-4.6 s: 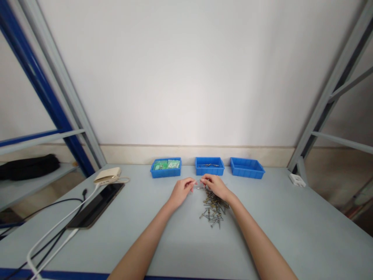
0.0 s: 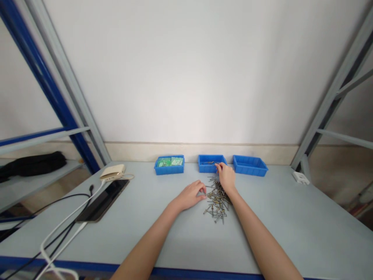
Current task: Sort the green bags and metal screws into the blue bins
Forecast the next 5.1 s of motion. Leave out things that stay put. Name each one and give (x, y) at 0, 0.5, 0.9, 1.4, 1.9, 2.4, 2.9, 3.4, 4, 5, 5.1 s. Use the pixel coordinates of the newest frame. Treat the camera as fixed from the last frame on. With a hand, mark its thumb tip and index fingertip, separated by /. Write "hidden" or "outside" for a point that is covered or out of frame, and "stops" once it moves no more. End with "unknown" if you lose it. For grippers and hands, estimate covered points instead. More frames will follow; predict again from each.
metal screw: hidden hidden (204, 179) (215, 161) hidden hidden hidden hidden hidden hidden hidden
metal screw: hidden (203, 191) (202, 190) (203, 187) (199, 180) (199, 177) (200, 177) (201, 177) (198, 177) hidden hidden
left hand: (204, 197)/(205, 195) (200, 189)/(201, 191) (199, 188)/(200, 191) (200, 187)/(200, 190) (197, 178)/(194, 186) (198, 178)/(195, 184) (198, 177)/(197, 184) (198, 178)/(197, 181) (197, 175)/(194, 180) (203, 187)/(203, 185) (203, 187)/(203, 186)
right hand: (216, 164)/(216, 169) (209, 169)/(210, 170) (208, 179)/(208, 179) (219, 163)/(218, 161) (202, 178)/(205, 187) (203, 177)/(202, 180) (204, 175)/(204, 181) (204, 177)/(203, 180) (203, 178)/(201, 180) (211, 184)/(211, 183) (213, 189)/(212, 189)

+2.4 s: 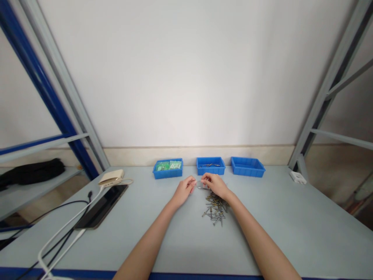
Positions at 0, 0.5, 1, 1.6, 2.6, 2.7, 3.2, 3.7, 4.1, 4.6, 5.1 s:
metal screw: hidden hidden hidden hidden (205, 189) (206, 188) (203, 187) (203, 180) stops
left hand: (197, 181)/(194, 187) (197, 180)/(196, 187) (197, 181)/(196, 185) (196, 178)/(193, 184) (202, 190)/(202, 188) (202, 190)/(202, 189) (202, 186)/(201, 191) (203, 184)/(204, 189) (202, 182)/(200, 189) (199, 181)/(198, 184) (198, 179)/(197, 184)
right hand: (202, 180)/(201, 183) (203, 178)/(203, 184) (203, 180)/(202, 183) (201, 181)/(200, 183) (210, 187)/(210, 186) (212, 191)/(211, 191) (207, 189)/(206, 189) (205, 176)/(204, 177) (205, 178)/(207, 184) (204, 180)/(204, 182) (204, 179)/(206, 186)

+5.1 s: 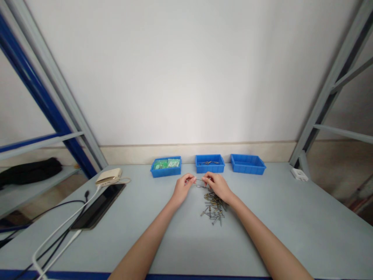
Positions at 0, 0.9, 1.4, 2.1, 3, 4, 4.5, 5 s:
metal screw: hidden hidden hidden (209, 188) (202, 181) stops
left hand: (196, 178)/(196, 183) (196, 178)/(195, 182) (193, 174)/(194, 184) (194, 177)/(195, 186) (200, 183)/(200, 189) stops
right hand: (203, 178)/(205, 185) (202, 180)/(203, 186) (203, 173)/(204, 182) (214, 190)/(213, 188) (204, 182)/(205, 186) (205, 179)/(207, 188) (203, 185)/(206, 190) (204, 183)/(206, 186)

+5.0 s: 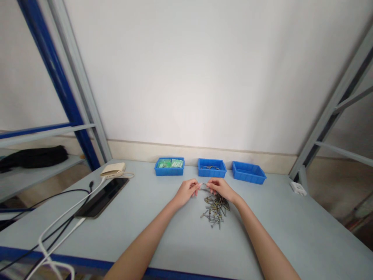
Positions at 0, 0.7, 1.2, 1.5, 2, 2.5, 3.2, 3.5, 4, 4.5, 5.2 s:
metal screw: hidden hidden (208, 191) (207, 191) (205, 189) (206, 188) (205, 184) (205, 184) (204, 185) (206, 168) hidden
left hand: (202, 186)/(199, 191) (206, 200)/(206, 195) (204, 198)/(206, 194) (205, 197)/(206, 196) (204, 194)/(203, 197) (203, 187)/(202, 193) (202, 185)/(201, 191) (202, 185)/(200, 192) (200, 184)/(198, 193) (188, 177)/(189, 186) (191, 181)/(190, 190)
right hand: (206, 186)/(208, 189) (211, 192)/(211, 193) (213, 195)/(211, 196) (212, 193)/(210, 195) (208, 190)/(208, 193) (207, 188)/(210, 195) (208, 184)/(209, 190) (208, 184)/(209, 190) (208, 187)/(209, 192) (210, 170)/(210, 173) (212, 200)/(208, 202)

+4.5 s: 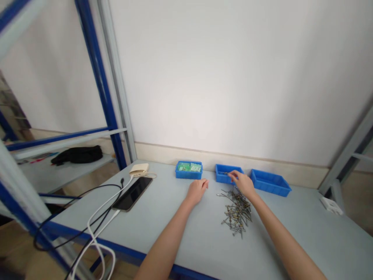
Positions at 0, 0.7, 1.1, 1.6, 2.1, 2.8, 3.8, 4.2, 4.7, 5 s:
metal screw: hidden (228, 204) (224, 189) (223, 193) (222, 194) (222, 192) (228, 173) hidden hidden hidden
metal screw: hidden hidden hidden hidden hidden hidden hidden hidden (233, 206) (224, 194)
left hand: (208, 181)/(208, 190) (211, 185)/(209, 194) (219, 190)/(218, 191) (223, 193)/(220, 199) (222, 193)/(218, 199) (220, 190)/(217, 195) (213, 181)/(215, 194) (215, 183)/(216, 195) (217, 186)/(216, 196) (222, 192)/(221, 197)
right hand: (230, 176)/(229, 178) (232, 205)/(227, 207) (228, 189)/(224, 190) (226, 192)/(225, 195) (225, 195)/(226, 202) (225, 194)/(226, 199) (232, 173)/(231, 180) (237, 205)/(235, 202) (236, 204)/(234, 204) (228, 196)/(226, 197)

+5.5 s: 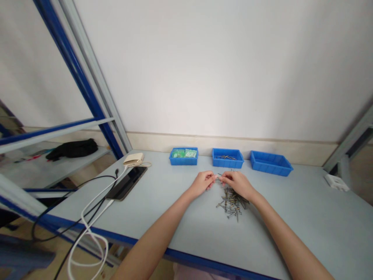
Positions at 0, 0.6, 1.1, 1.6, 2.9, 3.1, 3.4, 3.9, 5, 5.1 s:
metal screw: (218, 178) (217, 175) (217, 175) (217, 170) hidden hidden hidden hidden hidden hidden
metal screw: hidden hidden hidden hidden (229, 181) (228, 179) (222, 178) (219, 177) (220, 173) (220, 173)
left hand: (218, 176)/(213, 183) (216, 172)/(212, 180) (216, 172)/(212, 179) (212, 167)/(211, 180) (215, 169)/(213, 180) (215, 170)/(212, 181) (219, 176)/(217, 178) (219, 177)/(217, 183) (218, 174)/(215, 180) (218, 173)/(214, 181)
right hand: (220, 177)/(223, 185) (222, 174)/(223, 182) (221, 176)/(221, 181) (220, 171)/(220, 176) (232, 181)/(232, 181) (232, 179)/(231, 180) (226, 178)/(225, 179) (222, 177)/(223, 178) (224, 173)/(224, 177) (223, 173)/(224, 178)

